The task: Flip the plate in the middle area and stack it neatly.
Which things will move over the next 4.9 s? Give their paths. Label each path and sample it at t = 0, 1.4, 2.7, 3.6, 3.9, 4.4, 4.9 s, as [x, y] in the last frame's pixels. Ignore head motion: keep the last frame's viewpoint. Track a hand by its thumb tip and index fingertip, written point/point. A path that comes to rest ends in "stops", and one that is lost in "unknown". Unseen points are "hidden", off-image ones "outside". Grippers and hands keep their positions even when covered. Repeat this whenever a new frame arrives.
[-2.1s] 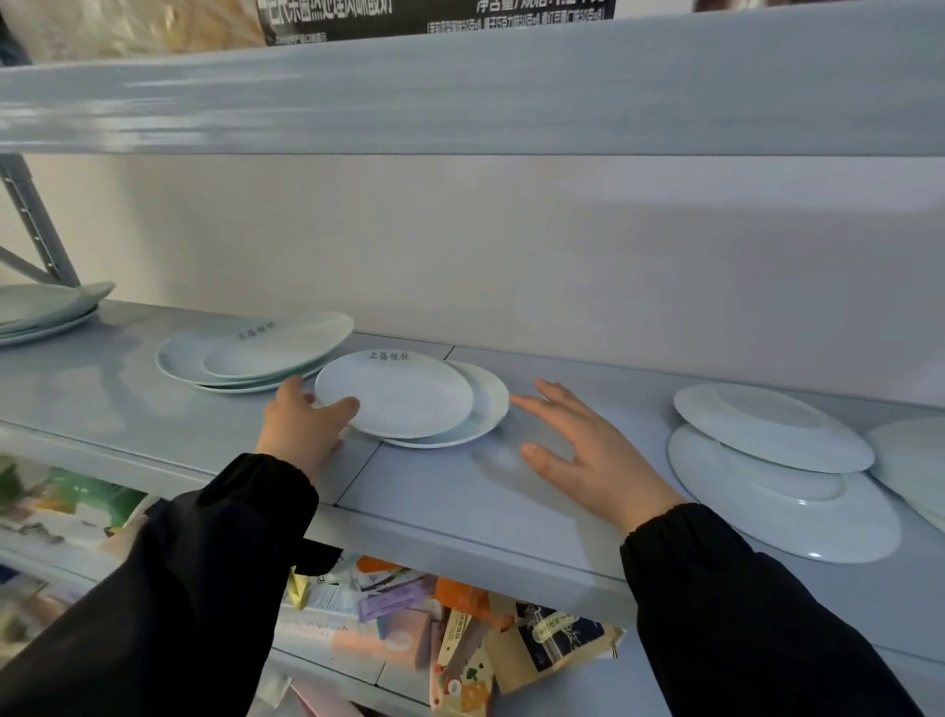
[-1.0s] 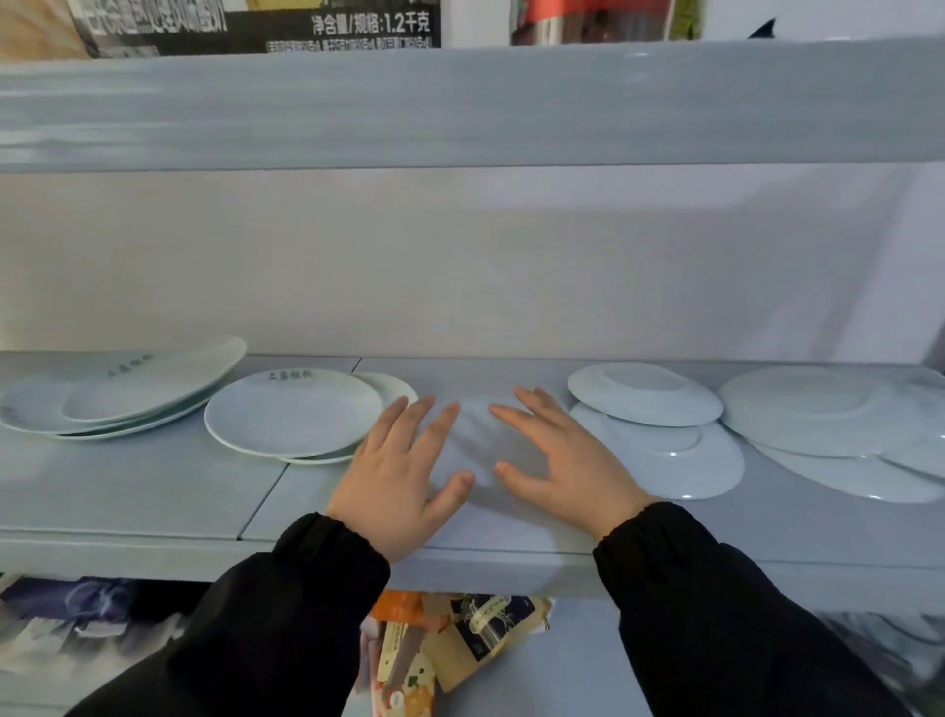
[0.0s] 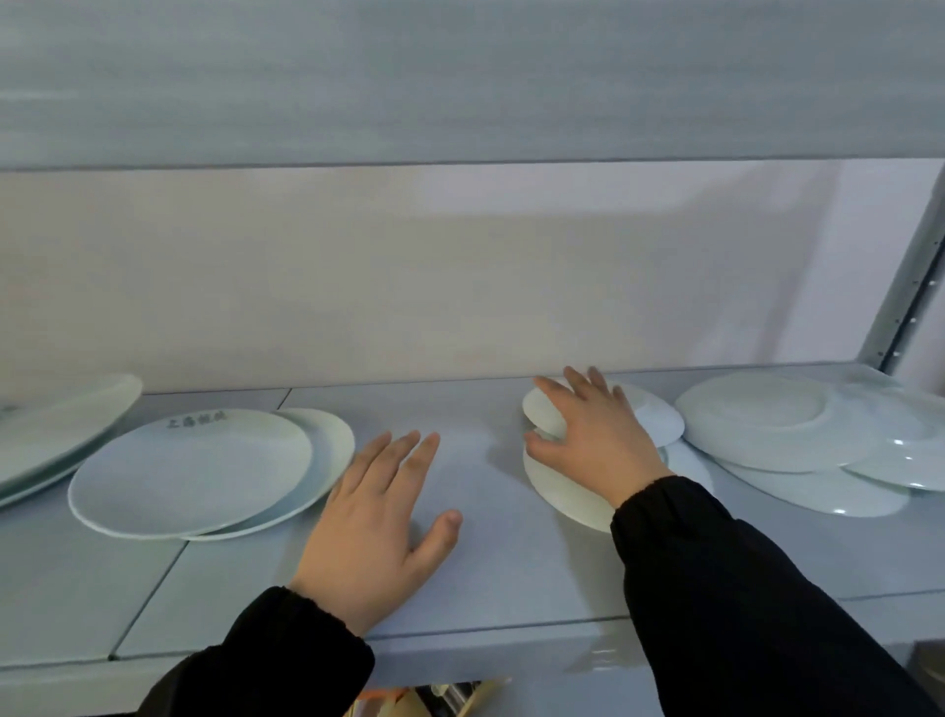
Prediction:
small white plate: [602, 412] [510, 429] [276, 437] [257, 449] [278, 446] stops
left hand: [451, 508]/[431, 440] [432, 506]/[411, 440] [116, 543]/[101, 465] [118, 550]/[98, 478] [127, 548]/[111, 473] [255, 522]/[244, 455] [450, 512]/[430, 445]
right hand: [529, 430]/[538, 374] [533, 477]/[489, 436] [353, 422]/[341, 391] [306, 430]/[329, 378] [285, 447]/[308, 383] [342, 489]/[361, 400] [516, 494]/[522, 409]

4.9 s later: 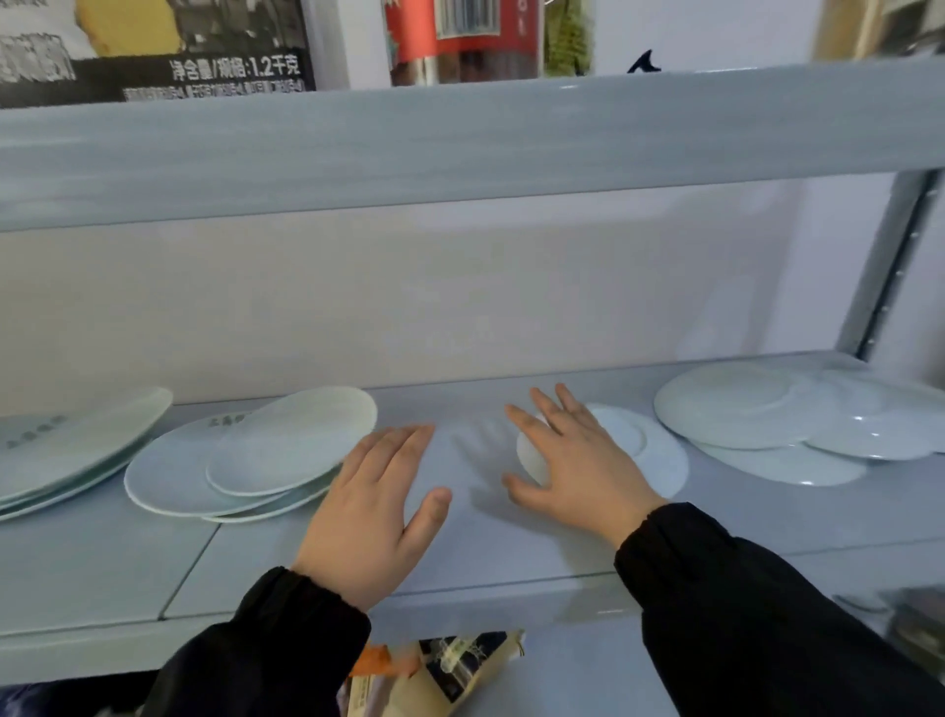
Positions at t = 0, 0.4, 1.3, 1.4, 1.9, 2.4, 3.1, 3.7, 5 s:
white plate with lettering: [617, 449] [617, 449] [541, 481] [525, 497] [493, 555] [381, 466] [158, 427] [201, 456] [219, 451]
left hand: [444, 485]/[426, 431] [557, 473]/[536, 426] [547, 538]/[528, 462] [536, 567]/[509, 484] [458, 664]/[472, 577] [303, 505]/[318, 498] [93, 474]/[103, 438] [132, 475]/[116, 451] [355, 461]/[350, 416]
right hand: [504, 473]/[508, 399] [568, 460]/[566, 397] [584, 453]/[573, 398] [581, 456]/[568, 402] [569, 471]/[554, 413] [518, 469]/[505, 420] [380, 484]/[377, 455] [391, 486]/[399, 485] [460, 482]/[464, 463]

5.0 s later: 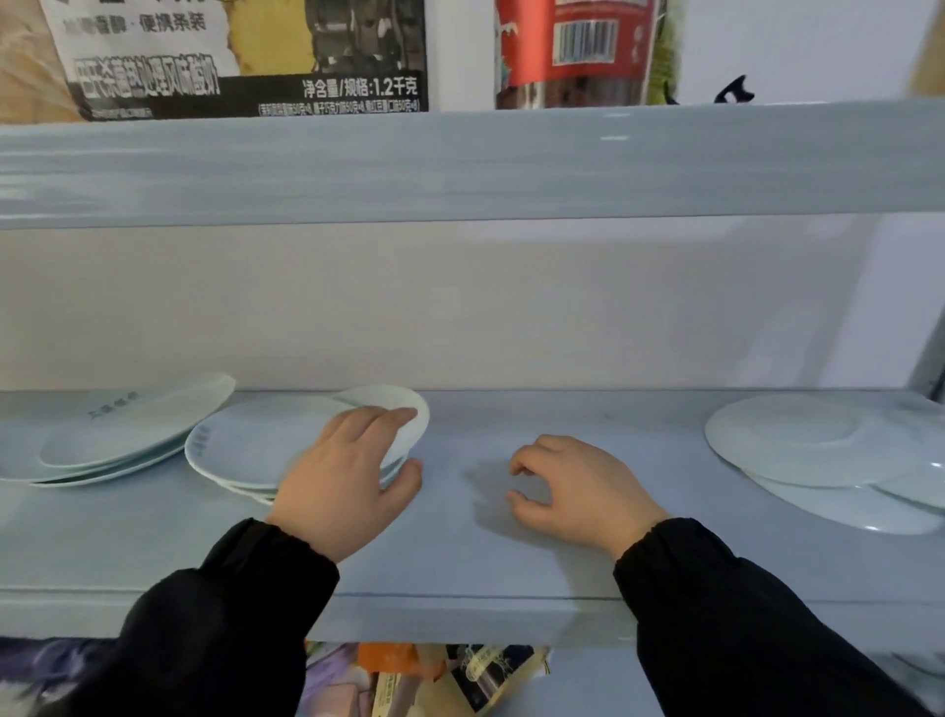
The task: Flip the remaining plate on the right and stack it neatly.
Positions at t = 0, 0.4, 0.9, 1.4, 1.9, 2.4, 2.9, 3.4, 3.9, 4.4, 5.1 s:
white plate with lettering: [812, 439] [812, 439] [812, 439] [812, 439] [812, 439] [812, 439] [812, 439] [802, 434] [755, 385] [580, 430] [564, 448]
left hand: [412, 460]/[407, 416] [561, 468]/[550, 429] [675, 475]/[663, 443] [671, 483]/[658, 449] [678, 489]/[664, 459] [678, 489]/[667, 454] [815, 472]/[783, 435] [855, 477]/[825, 417] [719, 398]/[730, 384] [548, 442]/[527, 425] [560, 456]/[535, 413]
right hand: [510, 490]/[511, 472] [663, 507]/[660, 488] [765, 521]/[757, 499] [750, 508]/[754, 471] [751, 506]/[756, 476] [749, 510]/[754, 476] [866, 504]/[859, 458] [922, 495]/[909, 455] [924, 498]/[903, 456] [762, 456]/[747, 415] [713, 468]/[701, 440]

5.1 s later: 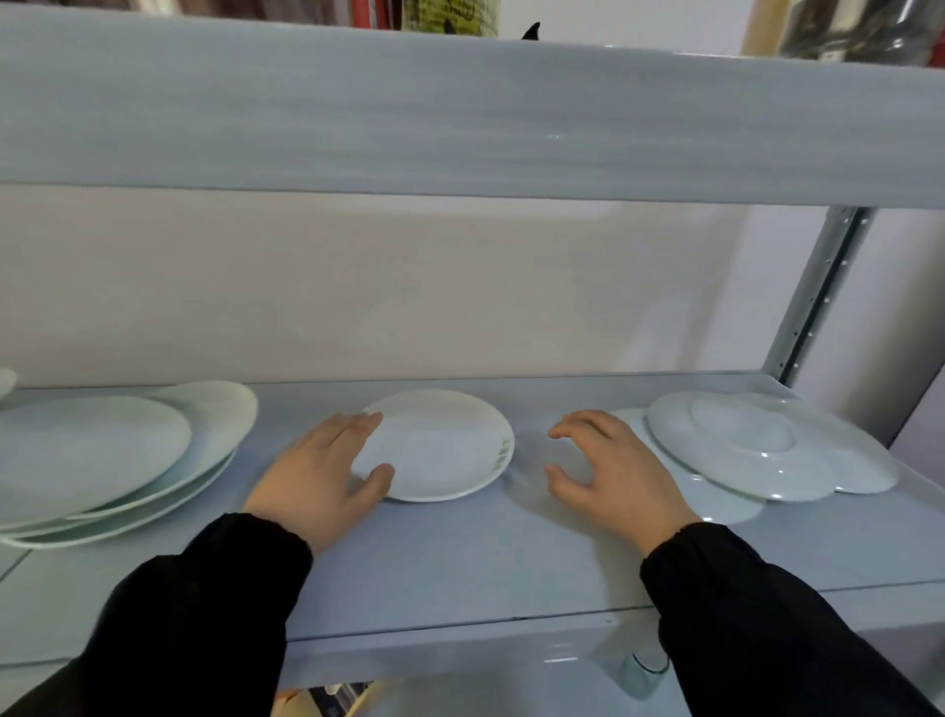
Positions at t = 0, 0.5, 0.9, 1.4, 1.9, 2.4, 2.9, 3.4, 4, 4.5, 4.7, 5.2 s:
white plate with lettering: [741, 444] [741, 444] [741, 444] [731, 442] [668, 354] [484, 398] [465, 431] [458, 431] [495, 435] stops
white plate with lettering: [687, 480] [687, 480] [687, 480] [687, 480] [687, 480] [687, 480] [687, 480] [687, 480] [687, 480] [687, 480] [687, 480] [794, 506]
left hand: [387, 466]/[377, 413] [366, 470]/[371, 420] [373, 473]/[381, 422] [370, 476]/[379, 428] [365, 473]/[373, 439] [361, 468]/[369, 442] [359, 463]/[362, 449] [358, 464]/[366, 444] [408, 448]/[408, 415] [627, 455]/[610, 423] [699, 482]/[671, 437] [810, 606]/[743, 483]
right hand: [554, 470]/[552, 436] [583, 472]/[588, 432] [706, 492]/[696, 429] [757, 486]/[709, 432] [738, 359]/[684, 305] [565, 397]/[549, 361] [539, 433]/[524, 411] [528, 400]/[539, 396] [638, 444]/[645, 401] [749, 486]/[742, 425] [759, 495]/[751, 432] [784, 504]/[771, 433]

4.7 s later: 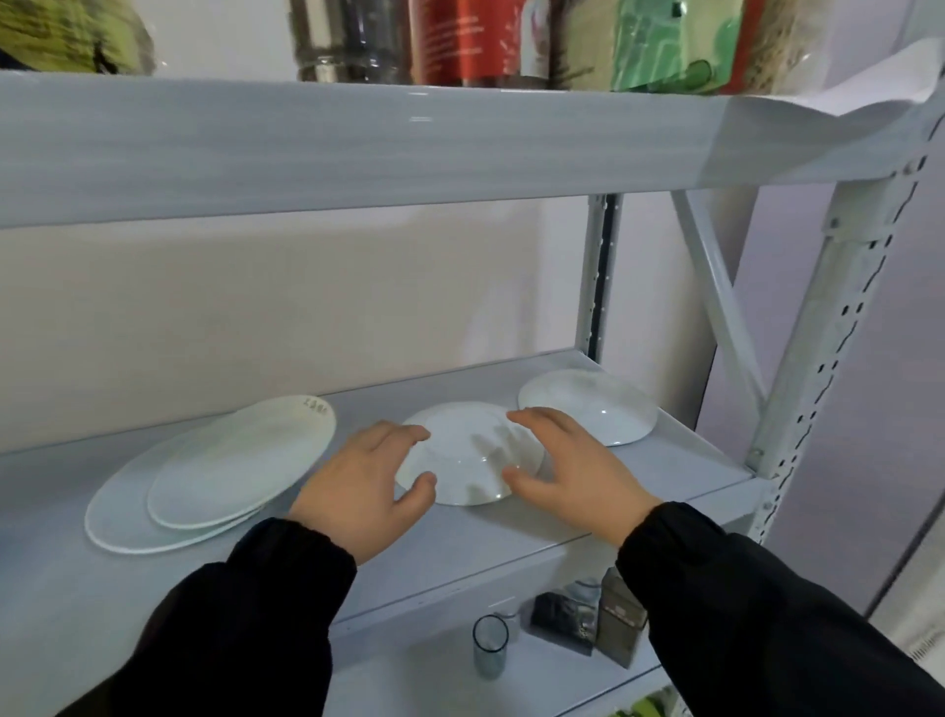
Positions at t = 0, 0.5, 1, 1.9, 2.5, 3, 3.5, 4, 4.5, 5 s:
white plate with lettering: [467, 451] [480, 478] [445, 504] [458, 503] [463, 504] [470, 532] [390, 415] [169, 406] [132, 468] [156, 478]
left hand: [431, 471]/[426, 430] [535, 564]/[496, 461] [502, 568]/[479, 493] [495, 585]/[471, 493] [473, 591]/[409, 462] [456, 591]/[400, 531] [312, 429]/[300, 420] [81, 444]/[82, 432] [56, 506]/[59, 491] [69, 520]/[27, 499]
right hand: [506, 469]/[508, 411] [528, 472]/[526, 409] [527, 467]/[516, 402] [515, 481]/[507, 419] [496, 528]/[488, 442] [513, 573]/[489, 465] [513, 405]/[508, 316] [359, 503]/[341, 396] [287, 536]/[273, 445] [266, 537]/[256, 447]

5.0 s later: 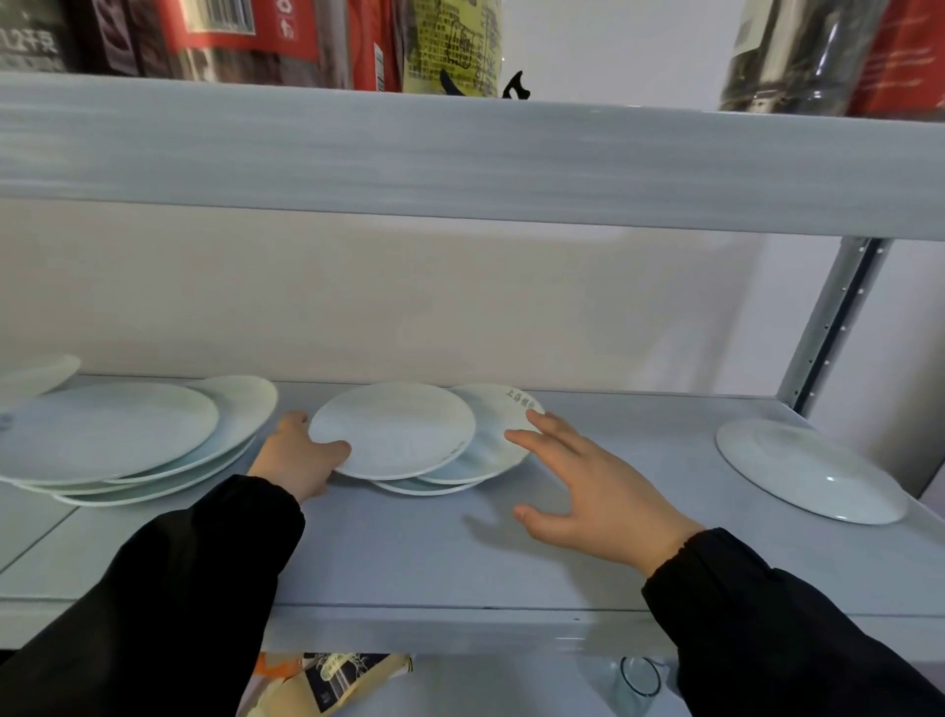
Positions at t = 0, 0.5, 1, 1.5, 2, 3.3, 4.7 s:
white plate with lettering: [811, 470] [811, 470] [811, 470] [811, 470] [780, 472] [666, 541] [589, 393]
left hand: [343, 447]/[311, 422] [385, 408]/[351, 354] [569, 450]/[547, 387] [718, 508]/[683, 442] [722, 514]/[683, 451] [676, 512]/[641, 457] [445, 451]/[434, 416]
right hand: [521, 511]/[506, 427] [535, 513]/[522, 427] [671, 521]/[661, 435] [828, 545]/[818, 462] [794, 528]/[791, 464] [728, 662]/[696, 529] [673, 375]/[669, 371]

